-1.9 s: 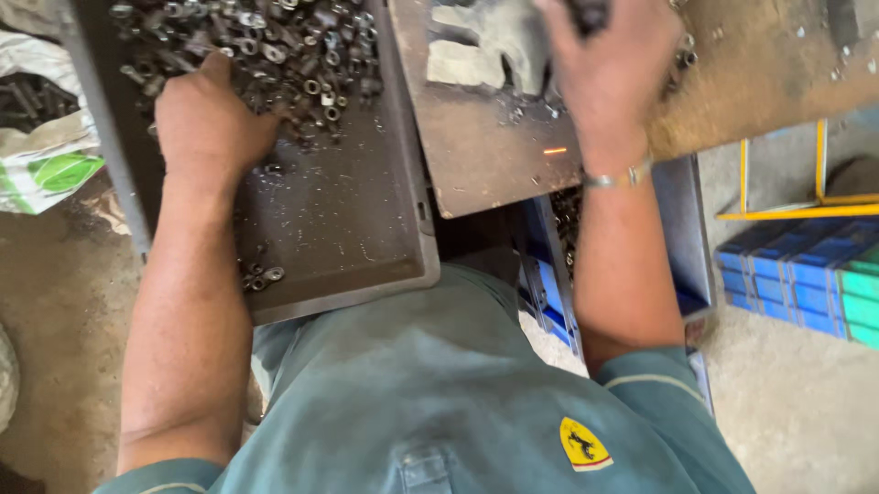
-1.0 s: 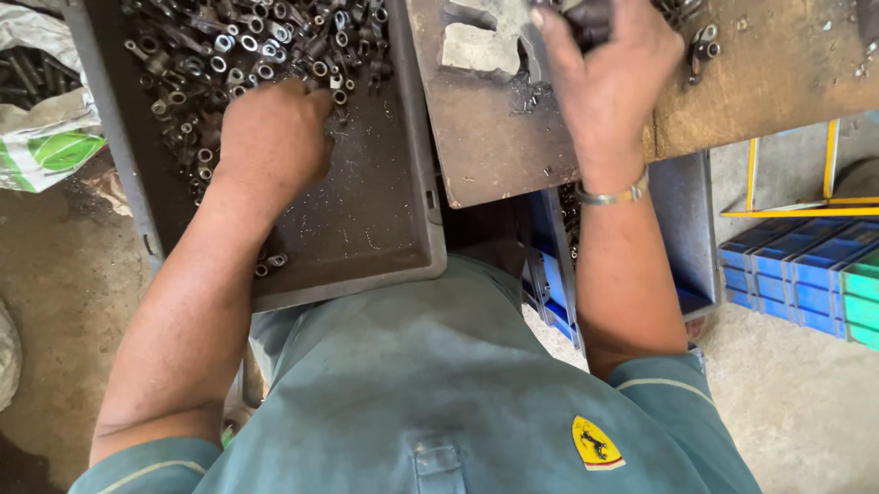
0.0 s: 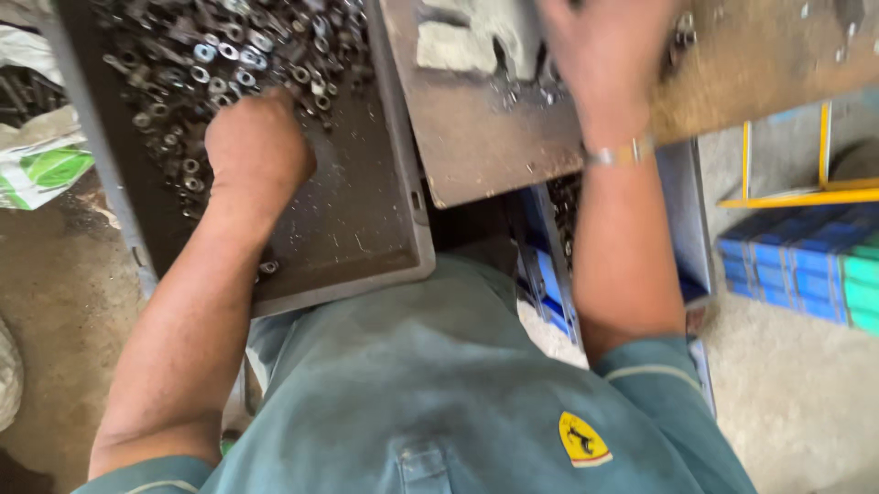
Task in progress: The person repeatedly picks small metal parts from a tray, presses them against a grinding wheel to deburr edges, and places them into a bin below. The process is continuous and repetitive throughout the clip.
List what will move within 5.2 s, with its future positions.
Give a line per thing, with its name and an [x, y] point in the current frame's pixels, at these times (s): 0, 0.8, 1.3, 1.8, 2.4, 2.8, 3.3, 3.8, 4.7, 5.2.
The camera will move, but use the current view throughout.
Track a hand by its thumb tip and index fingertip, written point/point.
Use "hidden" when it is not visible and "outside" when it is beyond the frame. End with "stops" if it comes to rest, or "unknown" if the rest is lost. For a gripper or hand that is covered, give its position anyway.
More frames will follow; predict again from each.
small dark metal rocker arm: hidden [580, 5] outside outside hidden hidden hidden hidden hidden hidden
small dark metal rocker arm: hidden hidden hidden [298, 48] [449, 107] [602, 16] hidden hidden hidden hidden
left hand: [286, 128]/[282, 107] [333, 98]/[314, 76] [325, 124]/[311, 105] [330, 99]/[311, 70] [428, 114]/[422, 93] [251, 147]/[243, 118] [249, 162]/[255, 159] [285, 168]/[284, 132] [237, 115]/[220, 83] [159, 133]/[154, 120]

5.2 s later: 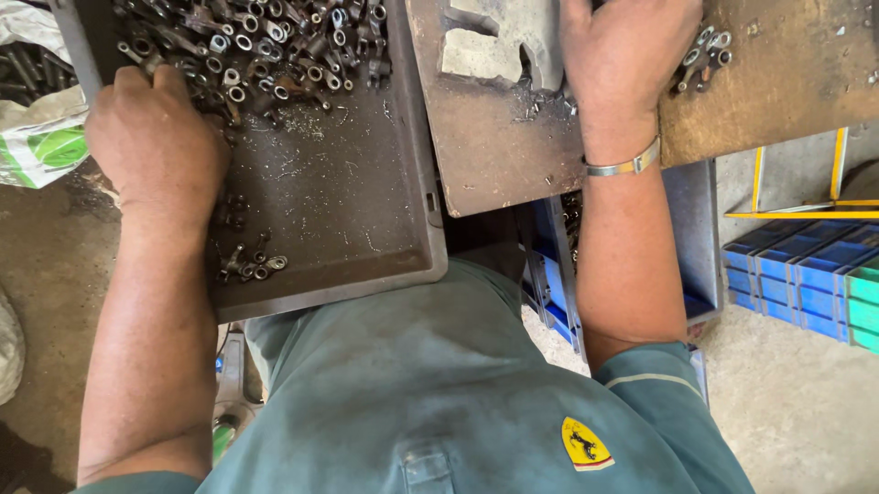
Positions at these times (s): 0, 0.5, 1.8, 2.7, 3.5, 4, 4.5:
small dark metal rocker arm: hidden hidden hidden hidden [583, 39] outside hidden
left hand: [175, 119]/[171, 106] [163, 83]/[163, 79] [312, 40]/outside [273, 51]/[271, 22] [399, 102]/[385, 73] [284, 97]/[287, 85] [281, 87]/[268, 77]

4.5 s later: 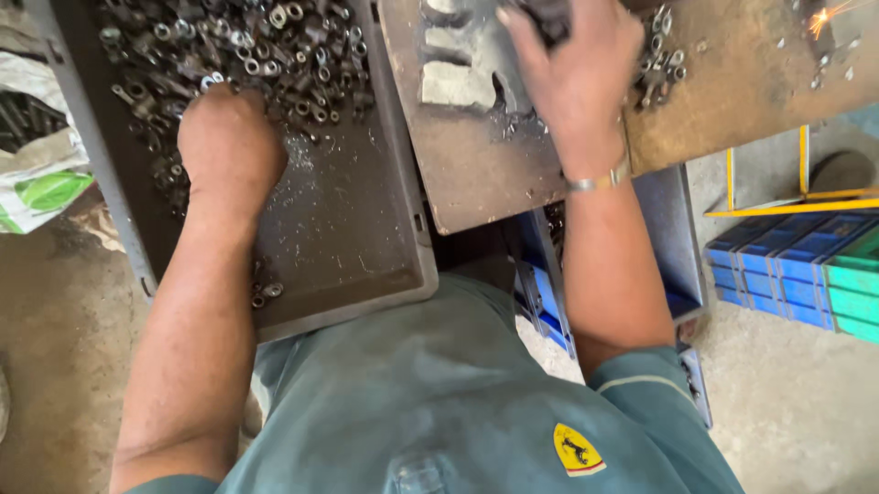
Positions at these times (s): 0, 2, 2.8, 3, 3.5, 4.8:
small dark metal rocker arm: hidden [545, 32] [533, 139] hidden hidden hidden
small dark metal rocker arm: hidden hidden hidden [362, 134] [393, 172] [535, 13]
left hand: [267, 120]/[254, 111] [286, 120]/[292, 110] [293, 136]/[280, 122] [341, 156]/[326, 150] [362, 183]/[366, 163] [304, 127]/[308, 122]

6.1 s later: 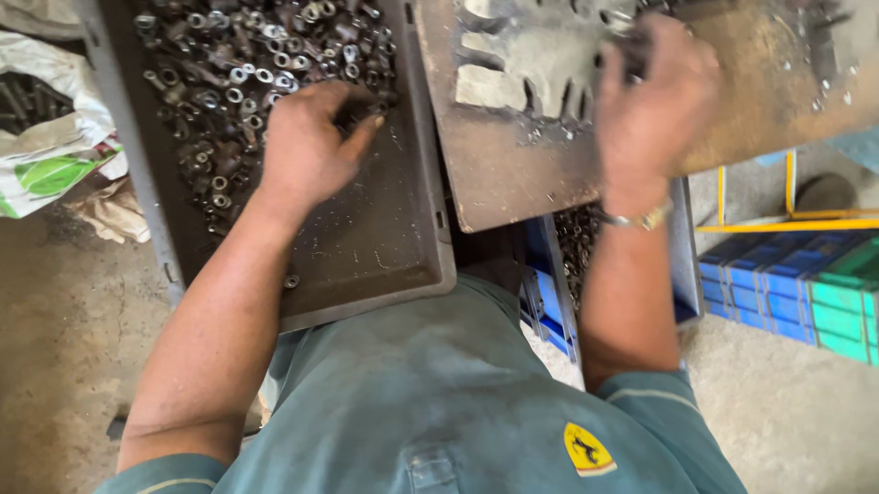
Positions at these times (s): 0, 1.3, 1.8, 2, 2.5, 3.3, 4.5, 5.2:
small dark metal rocker arm: hidden hidden [554, 73] [570, 28] hidden hidden hidden hidden
left hand: [374, 120]/[363, 97] [381, 173]/[370, 150] [339, 101]/[323, 68] [339, 105]/[323, 65] [313, 104]/[323, 63] [433, 91]/[419, 125] [366, 101]/[344, 55] [369, 86]/[350, 73]
right hand: [612, 48]/[638, 18] [546, 25]/[593, 23] [538, 68]/[571, 65] [542, 31]/[576, 26] unknown

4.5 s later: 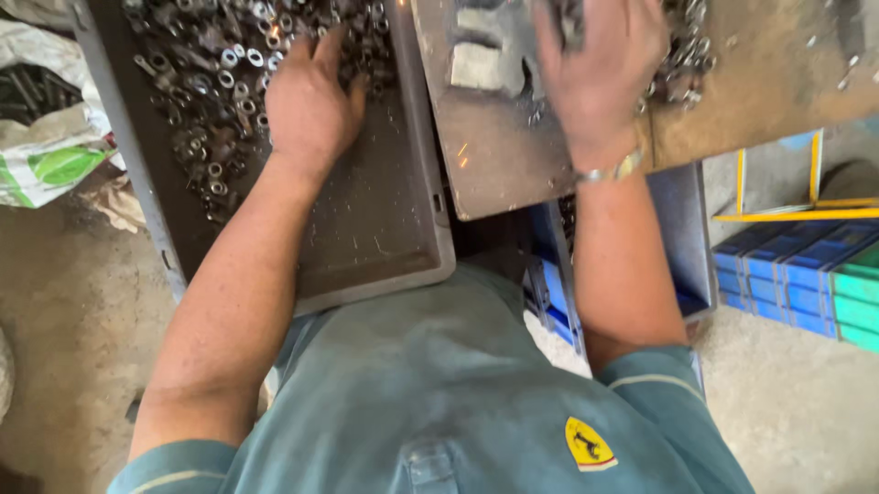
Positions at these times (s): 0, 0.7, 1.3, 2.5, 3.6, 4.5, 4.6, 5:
small dark metal rocker arm: hidden [347, 60] [521, 52] hidden hidden hidden hidden hidden
left hand: [364, 84]/[341, 36] [366, 68]/[346, 55] [442, 129]/[427, 106] [323, 78]/[308, 49] [403, 94]/[395, 57] [401, 179]/[396, 162] [394, 169]/[390, 154] [283, 77]/[277, 48]

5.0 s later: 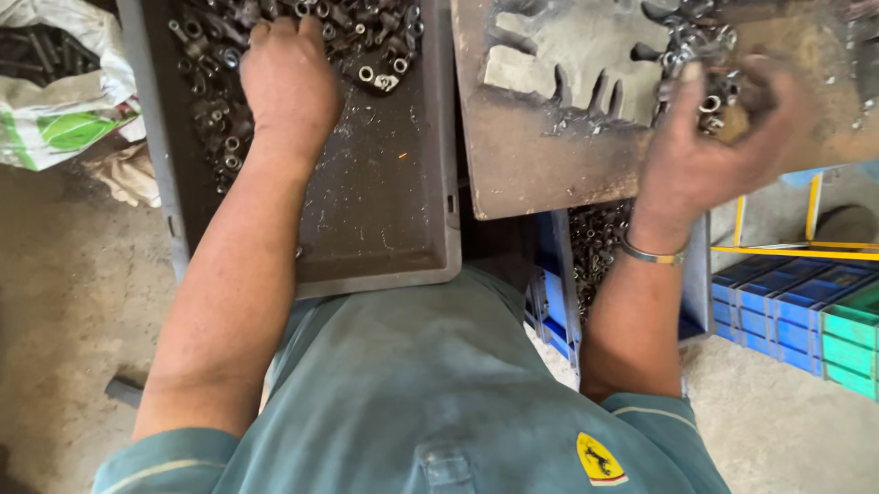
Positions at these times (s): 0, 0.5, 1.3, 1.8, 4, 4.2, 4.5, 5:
small dark metal rocker arm: hidden [471, 109] [637, 32] [611, 32] hidden hidden hidden hidden
small dark metal rocker arm: hidden hidden hidden hidden hidden hidden [406, 111] [593, 49]
left hand: [309, 63]/[307, 35] [445, 75]/[445, 94] [391, 110]/[381, 74] [366, 96]/[364, 75] [314, 146]/[309, 115] [314, 137]/[312, 112] [393, 109]/[384, 97] [435, 103]/[430, 82]
right hand: [679, 63]/[733, 64] [468, 141]/[503, 103] [607, 22]/[653, 21] [593, 28]/[624, 24] [608, 7]/[654, 18] unknown

